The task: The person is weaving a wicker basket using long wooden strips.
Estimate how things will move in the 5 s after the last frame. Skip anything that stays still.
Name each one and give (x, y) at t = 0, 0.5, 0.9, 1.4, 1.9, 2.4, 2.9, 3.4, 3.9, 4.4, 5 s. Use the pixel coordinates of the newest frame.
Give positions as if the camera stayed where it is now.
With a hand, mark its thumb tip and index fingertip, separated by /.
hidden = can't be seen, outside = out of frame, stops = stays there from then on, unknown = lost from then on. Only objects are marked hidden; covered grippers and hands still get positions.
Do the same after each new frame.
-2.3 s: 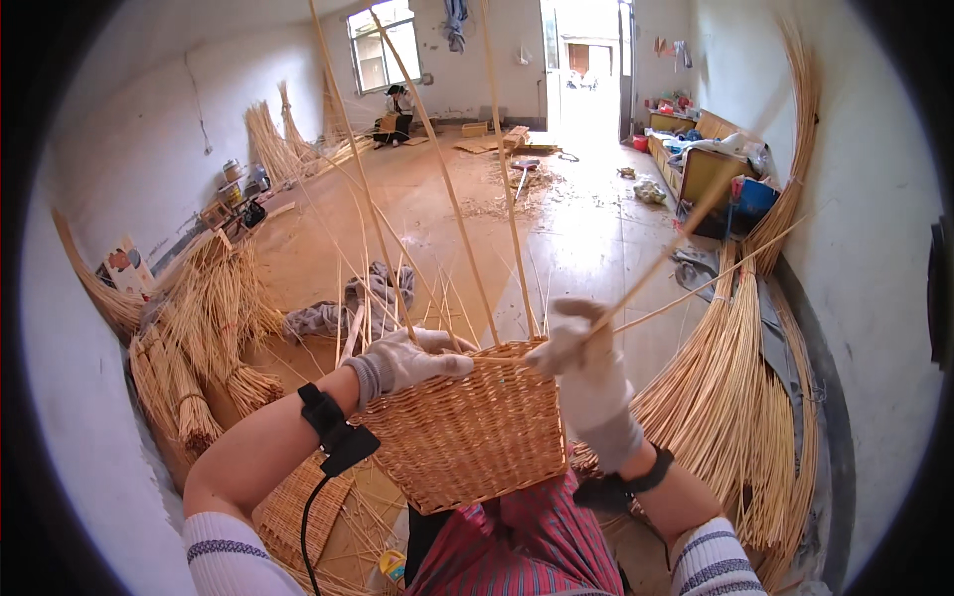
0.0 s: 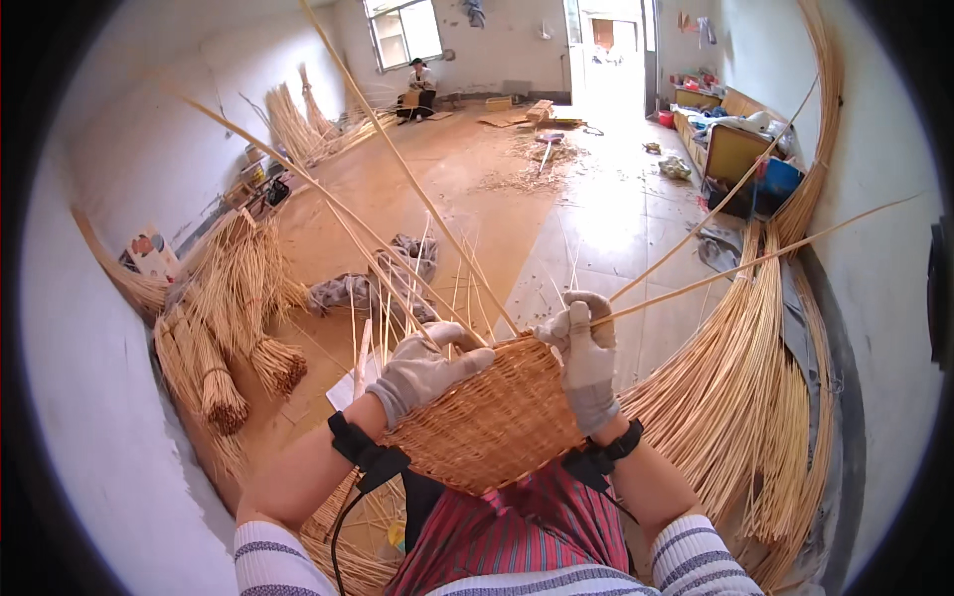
woven wicker basket: (484, 417) (485, 421) (485, 421) (475, 441) (475, 416) (475, 417) (452, 438) (476, 415) (482, 438) (483, 457) (473, 470)
long wicker strip: (745, 264) (473, 227) (316, 223) (436, 216) (565, 219) (570, 198) (341, 225) (352, 239) (276, 168) (198, 344) (243, 443)
long wicker strip: (715, 209) (688, 208) (644, 201) (675, 198) (620, 221) (650, 174) (610, 208) (643, 175) (639, 209) (617, 227) (612, 250)
left hand: (488, 359)/(478, 352) (493, 349)/(480, 349) (467, 362)/(457, 328) (455, 383)/(448, 356) (455, 387)/(452, 353) (473, 355)/(460, 359) (471, 345)/(468, 342) (471, 363)/(474, 334) (472, 372)/(477, 349) (471, 362)/(487, 331) (490, 361)/(482, 307)
right hand: (580, 305)/(570, 298) (521, 319)/(516, 308) (442, 310)/(457, 295) (270, 320)/(281, 295) (548, 256)/(538, 254) (551, 262)/(538, 265) (439, 355)/(424, 336) (437, 290)/(450, 276) (332, 272)/(312, 232) (311, 321)/(295, 299) (336, 354)/(301, 315)

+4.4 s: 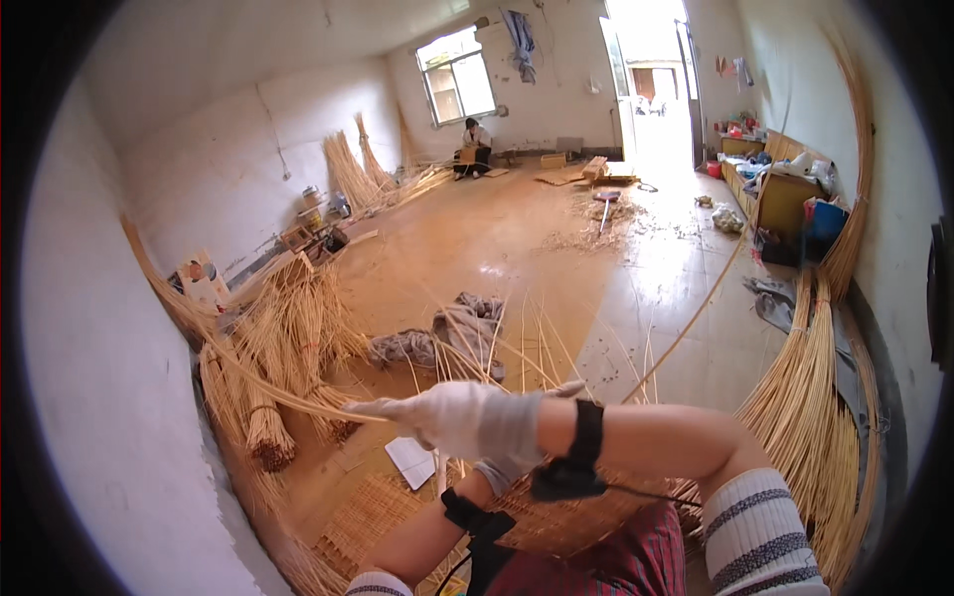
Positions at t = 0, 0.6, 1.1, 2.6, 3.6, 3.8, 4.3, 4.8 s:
woven wicker basket: (574, 519) (563, 531) (568, 532) (558, 502) (574, 490) (583, 490) stops
long wicker strip: (283, 395) (331, 501) hidden (481, 294) hidden hidden hidden hidden
long wicker strip: (708, 298) (703, 320) (693, 323) (703, 306) hidden hidden hidden hidden
left hand: (569, 429)/(584, 399) (589, 428)/(580, 375) (578, 432)/(571, 379) (557, 444)/(554, 408) (545, 394)/(537, 376) (563, 389)/(554, 371) (578, 388)/(567, 370) (572, 392)/(561, 375)
right hand: (415, 384)/(397, 361) (443, 420)/(409, 379) (442, 438)/(412, 377) (520, 378)/(502, 365) outside outside outside outside

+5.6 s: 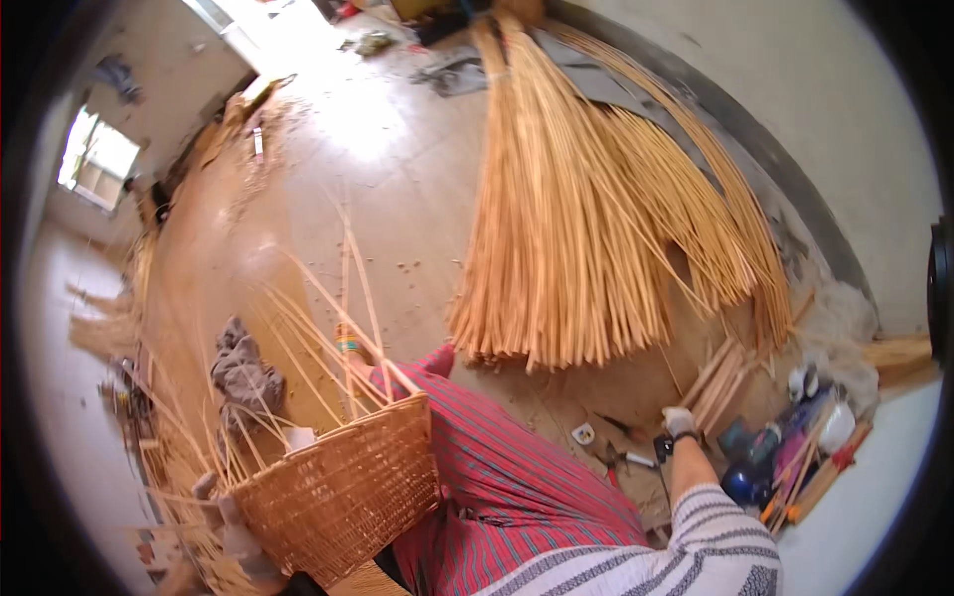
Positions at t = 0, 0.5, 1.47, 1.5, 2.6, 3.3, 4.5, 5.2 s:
woven wicker basket: (343, 492) (333, 506) (304, 535) (306, 536) (298, 545) (303, 544) (309, 545) (300, 550)
short thick wooden stick: hidden hidden (234, 473) (180, 452) (210, 449) (226, 476) (168, 445) (209, 454)
long wicker strip: hidden hidden (162, 548) (165, 550) (111, 497) (109, 452) (134, 421) (126, 443)
long wicker strip: hidden hidden (155, 296) (158, 298) (140, 256) (121, 299) (111, 313) (123, 314)
left hand: (225, 496)/(217, 476) (257, 497)/(236, 484) (282, 516)/(244, 492) (283, 516)/(242, 490) (274, 518)/(239, 491) (269, 516)/(229, 492) (270, 510)/(239, 488) (275, 520)/(235, 492)
right hand: (667, 414)/(666, 415) (678, 366)/(677, 371) (219, 463)/(222, 458) (199, 483)/(206, 479) (218, 467)/(243, 463) (239, 479)/(233, 466) (187, 479)/(198, 468) (205, 462)/(237, 463)

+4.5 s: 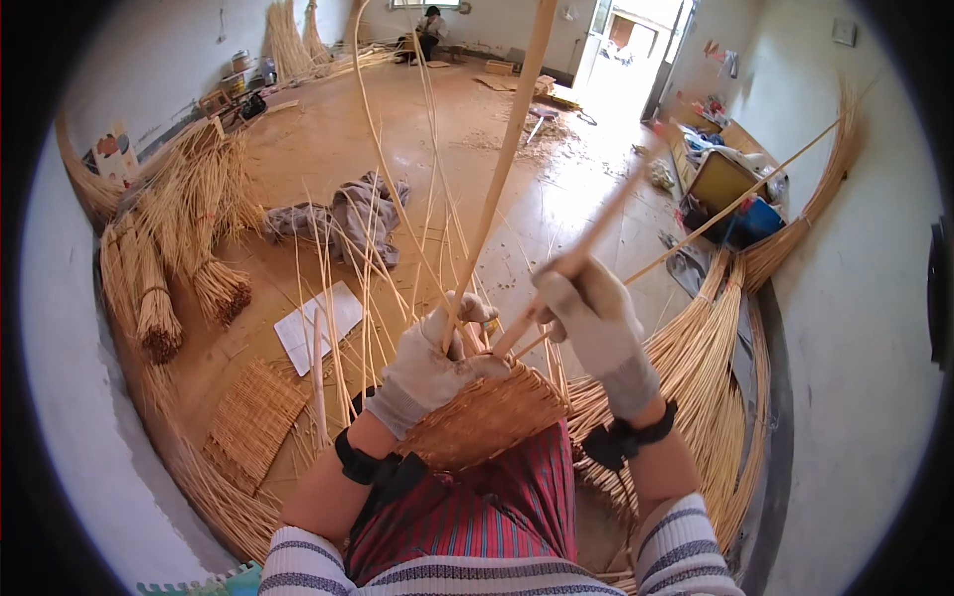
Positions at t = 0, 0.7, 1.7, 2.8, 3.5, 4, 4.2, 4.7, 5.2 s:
short thick wooden stick: (578, 250) (477, 262) (471, 259) (480, 259) (476, 269) (460, 270) (456, 268) (469, 259) (469, 259)
long wicker strip: (504, 164) (462, 145) (619, 266) (652, 278) (616, 423) (590, 450) (598, 522) hidden hidden
long wicker strip: (715, 219) (709, 225) (648, 241) (653, 225) (408, 222) (568, 234) (572, 226) (579, 210) (566, 219)
left hand: (508, 365)/(483, 316) (500, 374)/(502, 320) (487, 360)/(485, 321) (478, 330)/(475, 334) (469, 368)/(475, 333) (466, 352)/(455, 333) (464, 352)/(451, 331) (474, 349)/(462, 333) (484, 341)/(461, 334)
right hand: (549, 277)/(536, 278) (467, 260)/(483, 297) (579, 256)/(552, 271) (632, 254)/(603, 253) (544, 381)/(518, 377) (525, 393)/(508, 387) (521, 433)/(525, 422) (447, 317)/(456, 314) (447, 340)/(430, 317)

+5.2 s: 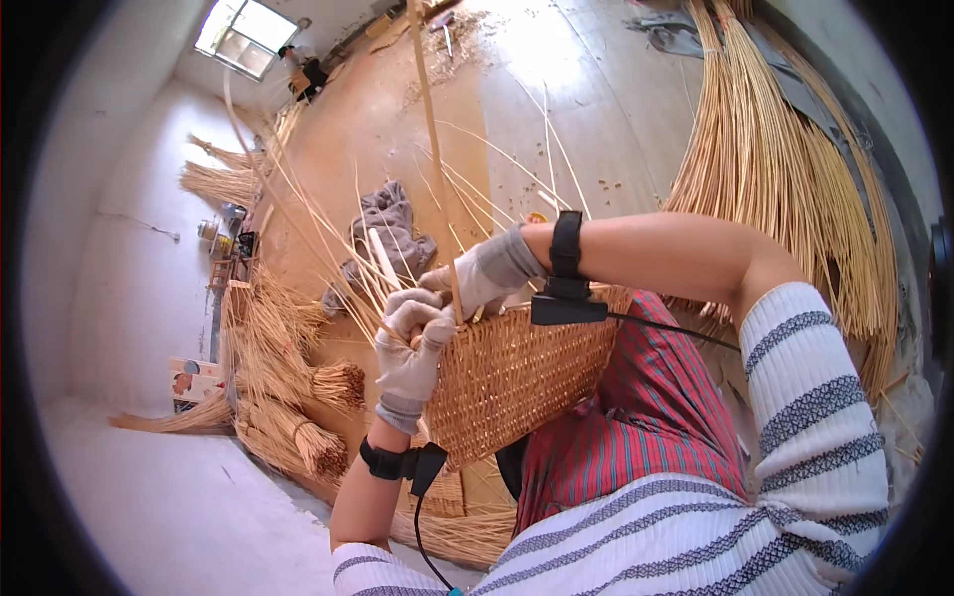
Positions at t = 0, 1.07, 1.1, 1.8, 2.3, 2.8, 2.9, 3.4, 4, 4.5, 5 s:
woven wicker basket: (522, 375) (496, 387) (496, 387) (512, 381) (503, 379) (491, 405) (496, 417) (504, 392) (522, 380) (520, 378) (519, 373)
short thick wooden stick: (385, 265) (381, 272) (381, 270) (367, 290) (343, 319) (322, 369) (310, 379) (313, 375) (386, 355) (377, 362) (376, 363)
long wicker strip: (434, 142) (478, 118) (475, 120) (348, 89) (308, 118) (247, 213) (215, 227) (201, 455) (242, 431) (273, 413) (271, 383)
left hand: (453, 320)/(443, 321) (471, 332)/(441, 297) (471, 333)/(441, 301) (436, 321)/(433, 321) (421, 355)/(416, 354) (436, 429)/(392, 407) (443, 451)/(400, 435) (444, 447)/(401, 431) (468, 413)/(438, 399) (466, 407)/(446, 404) (471, 397)/(458, 398)
right hand: (438, 333)/(427, 314) (569, 227)/(547, 215) (578, 241)/(555, 231) (777, 226)/(770, 223) (601, 231)/(574, 240) (584, 262)/(562, 249) (597, 269)/(575, 259) (604, 253)/(596, 246) (593, 264)/(585, 243) (603, 286)/(597, 287) (547, 472)/(531, 446)

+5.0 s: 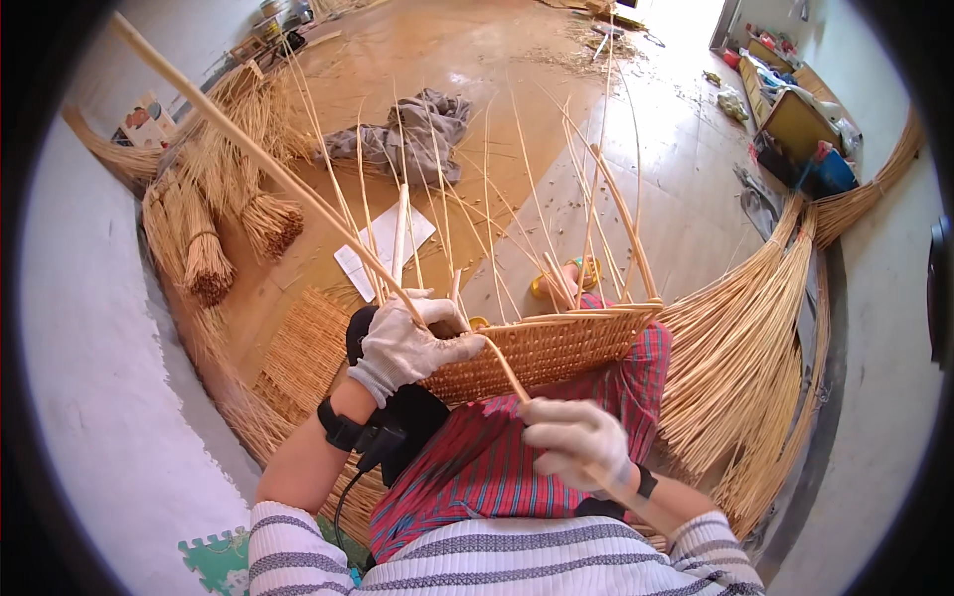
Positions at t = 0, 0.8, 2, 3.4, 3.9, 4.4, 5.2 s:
woven wicker basket: (537, 353) (513, 358) (549, 358) (546, 356) (514, 345) (494, 327) (552, 357)
short thick wooden stick: (400, 238) (388, 247) (392, 274) (427, 233) (448, 233) (459, 223) (470, 202)
long wicker strip: (268, 164) (587, 144) (593, 482) hidden hidden hidden hidden
wooden-handled knife: hidden hidden hidden hidden (617, 497) (617, 497) (636, 467)
left hand: (473, 344)/(454, 335) (459, 350)/(459, 311) (515, 343)/(480, 339) (471, 296)/(477, 272) (465, 271)/(462, 264) (462, 259)/(446, 253) (504, 272)/(493, 265)
right hand: (527, 465)/(532, 431) (553, 227)/(544, 145) (533, 457)/(529, 436) (515, 363)/(519, 351) (678, 387)/(684, 373) (580, 500)/(581, 496) (620, 476)/(632, 474)

